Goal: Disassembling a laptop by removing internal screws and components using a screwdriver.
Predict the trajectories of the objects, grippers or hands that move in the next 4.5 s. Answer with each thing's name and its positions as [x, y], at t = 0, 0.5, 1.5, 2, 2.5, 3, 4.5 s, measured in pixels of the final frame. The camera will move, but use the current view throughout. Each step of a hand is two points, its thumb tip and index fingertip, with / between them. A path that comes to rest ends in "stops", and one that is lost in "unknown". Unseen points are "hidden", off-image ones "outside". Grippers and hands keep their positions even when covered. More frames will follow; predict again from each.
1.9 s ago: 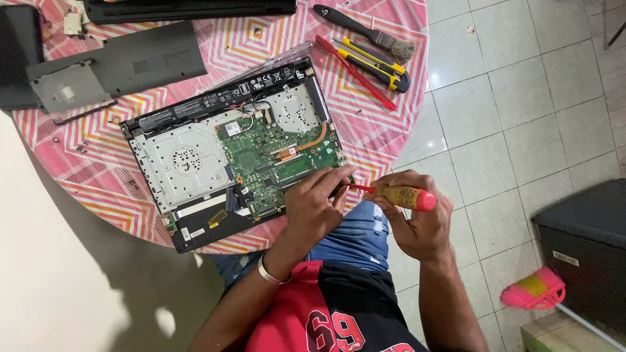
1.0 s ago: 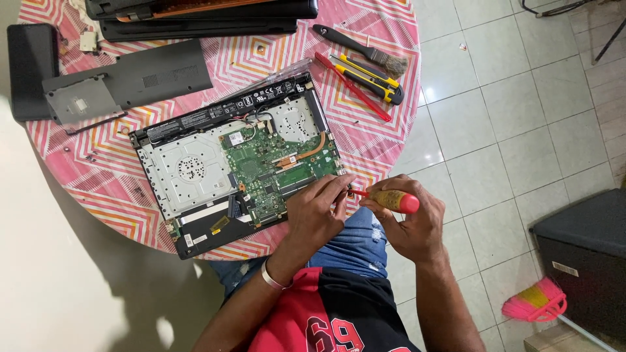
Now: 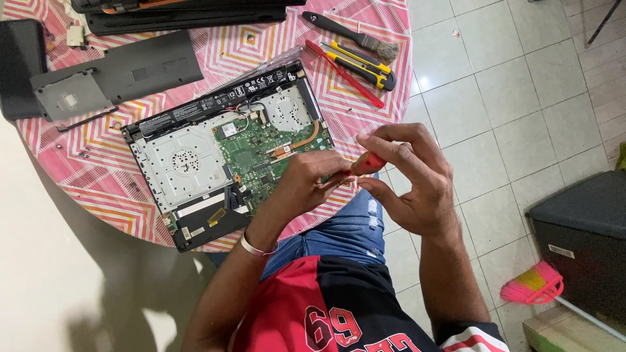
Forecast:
red screwdriver with yellowish handle: [363, 165] [354, 169] [360, 176] [363, 181] [364, 172] [357, 171] [369, 174]
left hand: [352, 176]/[357, 174] [355, 176]/[352, 179] [366, 190]/[365, 172] [369, 194]/[367, 171] [364, 181]/[360, 135] [360, 180]/[360, 108] [372, 186]/[361, 121]
right hand: [358, 172]/[360, 140] [358, 169]/[347, 153] [336, 183]/[344, 160] [341, 197]/[355, 169] [376, 194]/[353, 144] [361, 180]/[344, 169] [345, 181]/[356, 161]

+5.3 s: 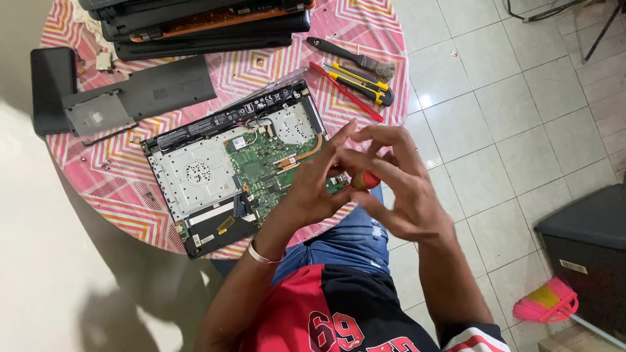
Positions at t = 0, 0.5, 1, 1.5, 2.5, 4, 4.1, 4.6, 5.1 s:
red screwdriver with yellowish handle: [362, 181] [361, 173] [382, 177] [360, 181] [362, 183] [344, 142] [343, 142] [335, 133] [335, 133]
left hand: [359, 189]/[349, 122] [358, 185]/[350, 110] [370, 195]/[350, 120] [362, 189]/[337, 121] [355, 202]/[351, 127] [145, 226]/[147, 213] [142, 231]/[146, 218] [240, 215]/[247, 207] [290, 214]/[287, 205]
right hand: [349, 192]/[339, 151] [363, 185]/[351, 180] [351, 178]/[365, 167] [368, 211]/[340, 162] [346, 188]/[358, 171] [358, 130]/[356, 124] [355, 129]/[355, 126] [304, 190]/[307, 191] [287, 215]/[292, 218]

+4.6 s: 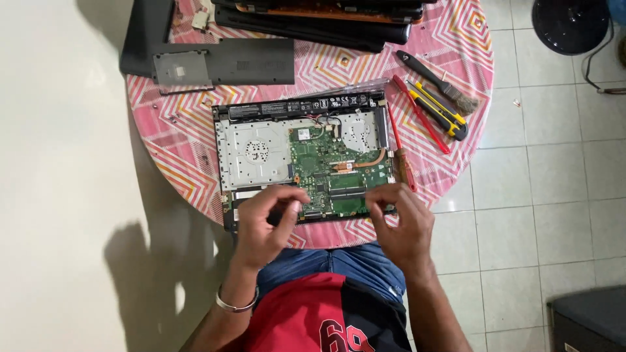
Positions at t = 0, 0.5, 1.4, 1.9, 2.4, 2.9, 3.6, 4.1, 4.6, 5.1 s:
left hand: [297, 204]/[307, 198] [343, 217]/[342, 208] [273, 189]/[270, 181] [307, 176]/[308, 169] [368, 165]/[379, 155] [372, 163]/[387, 157] [369, 165]/[372, 166] [335, 133]/[331, 134] [364, 158]/[363, 156] [375, 165]/[372, 164]
right hand: [363, 199]/[365, 200] [342, 218]/[346, 223] [416, 175]/[419, 163] [406, 178]/[413, 165] stops

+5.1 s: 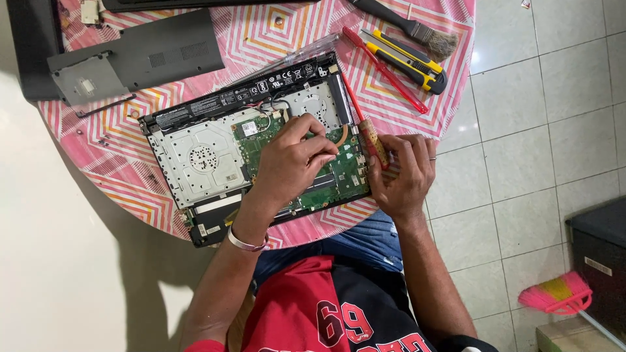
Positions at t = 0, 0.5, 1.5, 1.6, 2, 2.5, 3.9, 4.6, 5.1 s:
red screwdriver with yellowish handle: [364, 123] [364, 123] [364, 123] [364, 123] [364, 122] [377, 124] [363, 183] [329, 155] [314, 163]
left hand: [335, 151]/[332, 150] [335, 153]/[331, 151] [329, 158]/[331, 160] [330, 158]/[329, 160] [333, 154]/[332, 155] [331, 153]/[329, 155] [324, 159]/[325, 158] [345, 166]/[338, 149] [334, 175]/[330, 162]
right hand: [374, 155]/[381, 138] [372, 157]/[379, 141] [371, 160]/[380, 141] [370, 162]/[380, 141] [371, 161]/[380, 141] [392, 155]/[399, 136] [371, 207]/[377, 180] [321, 188]/[286, 134] [296, 199]/[274, 184]

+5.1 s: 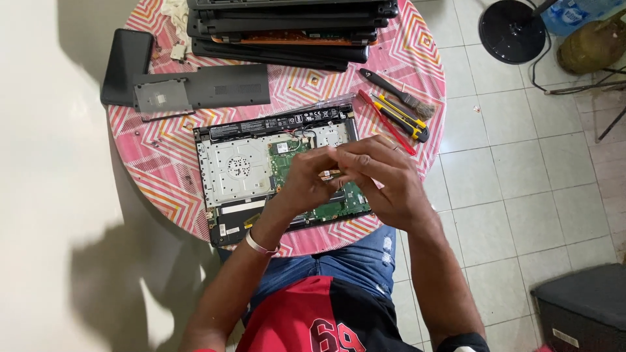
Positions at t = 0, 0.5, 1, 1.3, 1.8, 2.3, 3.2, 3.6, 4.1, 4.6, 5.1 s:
red screwdriver with yellowish handle: [342, 163] [356, 161] [360, 158] [357, 157] [359, 161] [362, 170] [361, 167] [368, 165] [412, 157] [374, 162] [374, 162]
left hand: [353, 178]/[354, 165] [356, 174]/[361, 124] [365, 171]/[357, 113] [371, 182]/[349, 105] [360, 173]/[343, 107] [358, 183]/[349, 114] [366, 176]/[366, 126] [369, 172]/[376, 114] [273, 163]/[277, 142] [200, 202]/[194, 190] [259, 218]/[257, 200]
right hand: [344, 167]/[328, 157] [350, 167]/[345, 152] [347, 158]/[355, 140] [357, 155]/[359, 146] [351, 172]/[350, 135] [373, 169]/[355, 149] [371, 172]/[356, 157] [363, 166]/[359, 145] [409, 165]/[426, 172] [373, 178]/[377, 173] [349, 214]/[366, 173]

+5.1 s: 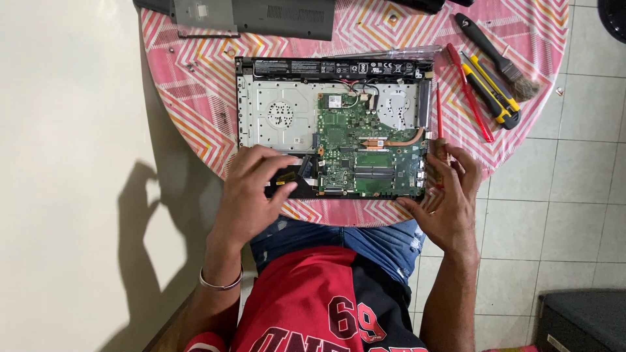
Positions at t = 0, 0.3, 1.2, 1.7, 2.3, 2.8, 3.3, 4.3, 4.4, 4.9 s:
left hand: [294, 180]/[296, 160] [322, 196]/[323, 167] [323, 198]/[318, 171] [319, 190]/[318, 170] [286, 163]/[287, 156] [243, 152]/[235, 142] [222, 155]/[217, 147] [208, 140]/[213, 141] [204, 134]/[206, 132] [212, 126]/[209, 125]
right hand: [395, 195]/[429, 153] [395, 199]/[431, 153] [394, 198]/[431, 153] [398, 194]/[430, 154] [432, 181]/[440, 160] [445, 182]/[436, 158] [438, 177]/[431, 160] [430, 186]/[423, 165] [432, 189]/[427, 165] [430, 185]/[429, 164]

